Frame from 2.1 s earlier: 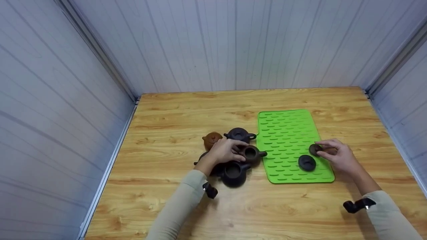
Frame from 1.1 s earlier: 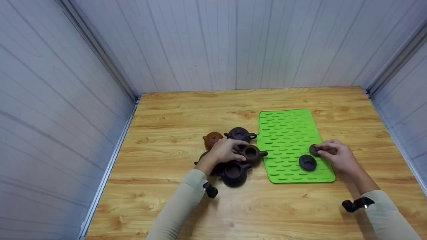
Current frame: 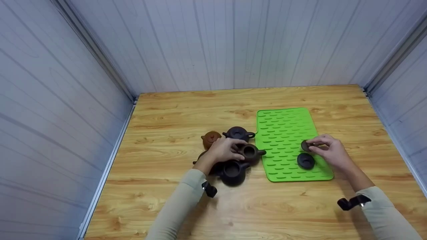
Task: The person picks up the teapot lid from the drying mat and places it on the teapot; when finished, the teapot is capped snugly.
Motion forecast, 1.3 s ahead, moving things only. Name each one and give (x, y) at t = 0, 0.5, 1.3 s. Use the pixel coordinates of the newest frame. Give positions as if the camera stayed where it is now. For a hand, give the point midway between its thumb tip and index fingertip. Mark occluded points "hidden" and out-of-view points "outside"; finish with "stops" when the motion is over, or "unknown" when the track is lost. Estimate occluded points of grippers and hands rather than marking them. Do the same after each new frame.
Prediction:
small brown teapot lid: (307, 146) (299, 148) (281, 148)
right hand: (306, 144) (298, 146) (280, 148)

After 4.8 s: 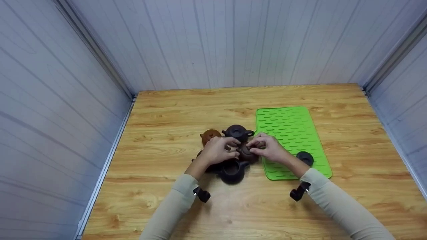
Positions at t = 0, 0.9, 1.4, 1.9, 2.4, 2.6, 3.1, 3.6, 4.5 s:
left hand: (237, 148) (226, 154) (220, 166) (223, 171) stops
right hand: (246, 147) (246, 147) (246, 147) (246, 147) (246, 147) (246, 147) (246, 147) (246, 147) (268, 143)

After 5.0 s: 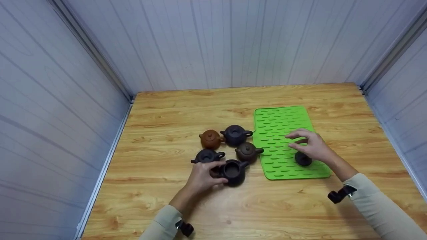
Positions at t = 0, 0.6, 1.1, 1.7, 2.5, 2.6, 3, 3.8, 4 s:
round black teapot lid: (303, 158) (303, 158) (303, 158) (303, 159) (297, 158) (295, 157) (285, 157) (262, 155) (256, 156)

